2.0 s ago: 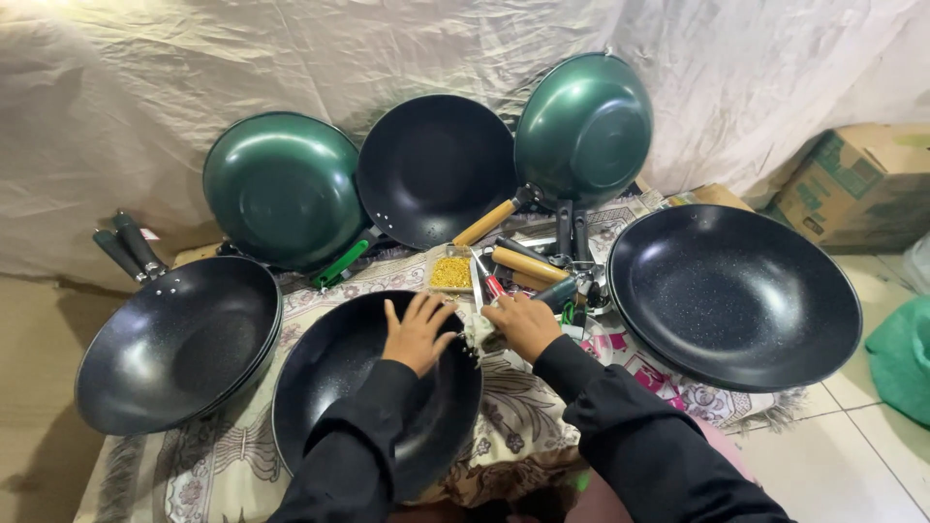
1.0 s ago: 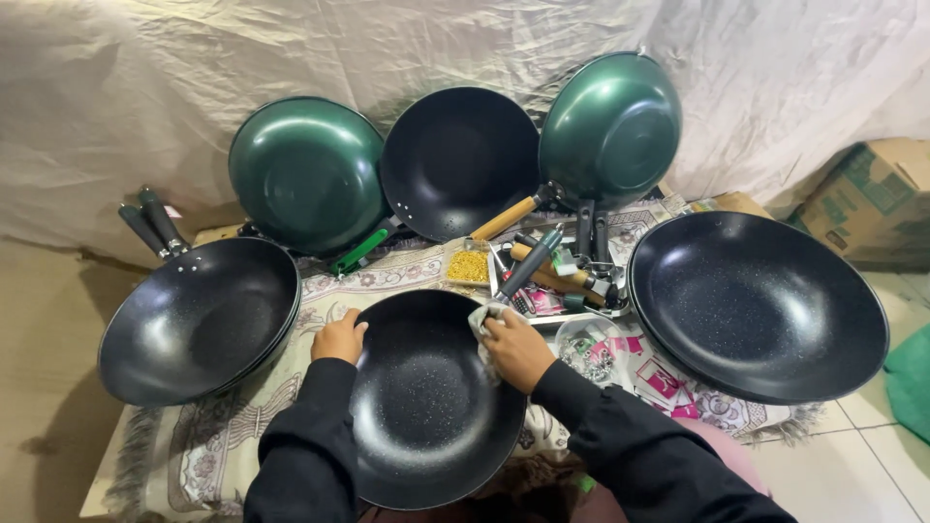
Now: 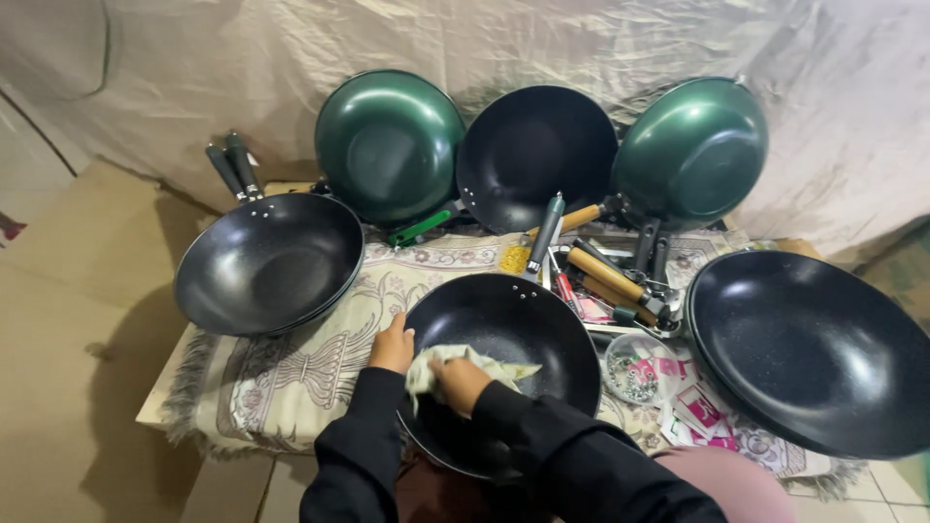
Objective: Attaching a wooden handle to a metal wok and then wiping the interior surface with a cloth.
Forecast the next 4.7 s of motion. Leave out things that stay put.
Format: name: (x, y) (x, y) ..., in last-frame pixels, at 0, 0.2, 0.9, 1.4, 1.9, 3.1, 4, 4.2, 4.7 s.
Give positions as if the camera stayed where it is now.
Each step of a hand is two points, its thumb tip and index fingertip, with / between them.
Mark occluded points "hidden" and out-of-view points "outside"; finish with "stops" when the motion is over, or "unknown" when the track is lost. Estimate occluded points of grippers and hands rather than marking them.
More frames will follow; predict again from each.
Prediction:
off-white wiping cloth: (462, 369) (470, 362) (520, 423) (514, 419) (557, 391) (529, 405) (492, 409) (532, 428) (578, 398)
left hand: (409, 333)/(406, 317) (412, 333)/(408, 317) (411, 332)/(405, 317) (498, 433)/(501, 373) (551, 391)/(555, 377) (506, 406)/(506, 389) (480, 412)/(474, 399) (509, 430)/(506, 424) (575, 386)/(575, 380)
right hand: (443, 382)/(432, 364) (456, 343)/(451, 332) (519, 408)/(509, 375) (586, 338)/(582, 300) (580, 351)/(579, 324) (583, 352)/(582, 328) (582, 352)/(582, 327) (585, 350)/(586, 330) (584, 349)/(584, 322)

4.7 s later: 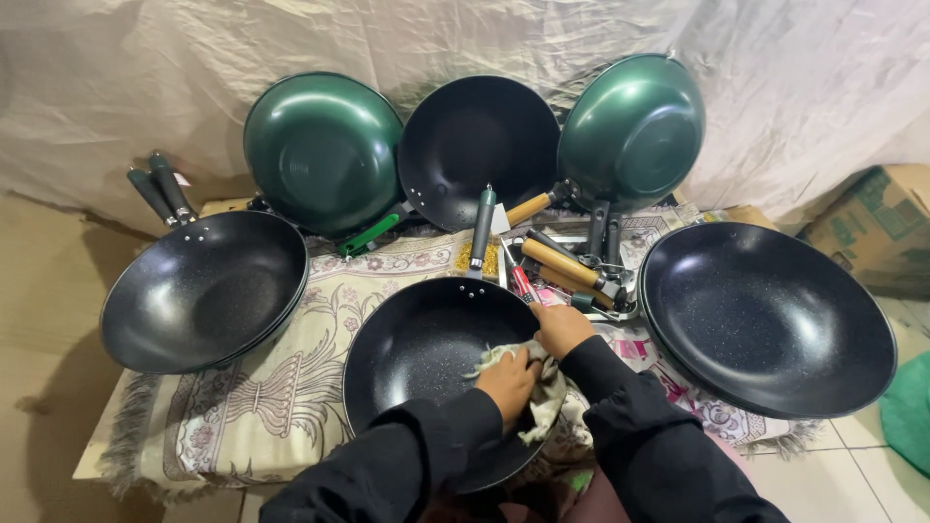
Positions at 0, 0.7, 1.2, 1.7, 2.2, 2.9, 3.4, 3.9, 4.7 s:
off-white wiping cloth: (536, 385) (443, 411) (499, 435) (462, 441) (420, 352) (487, 344) (514, 421) (499, 349) (502, 431)
left hand: (532, 374)/(532, 368) (437, 383)/(425, 378) (470, 444)/(480, 428) (429, 439)/(441, 422) (393, 350)/(395, 338) (465, 338)/(470, 325) (500, 406)/(508, 397) (474, 345)/(474, 327) (483, 437)/(480, 412)

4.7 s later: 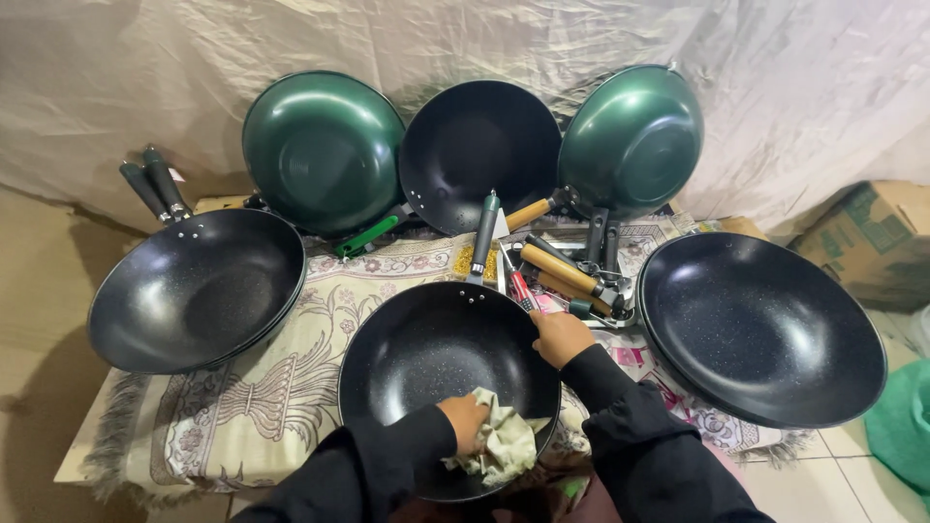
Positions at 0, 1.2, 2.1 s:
black wok with dark green handle: (449, 391) (452, 390) (481, 379)
off-white wiping cloth: (501, 439) (519, 426) (584, 404)
left hand: (482, 445)/(480, 420) (501, 439)/(497, 405) (557, 429)/(564, 375)
right hand: (540, 345)/(541, 327) (540, 342)/(538, 321) (554, 307)/(550, 292)

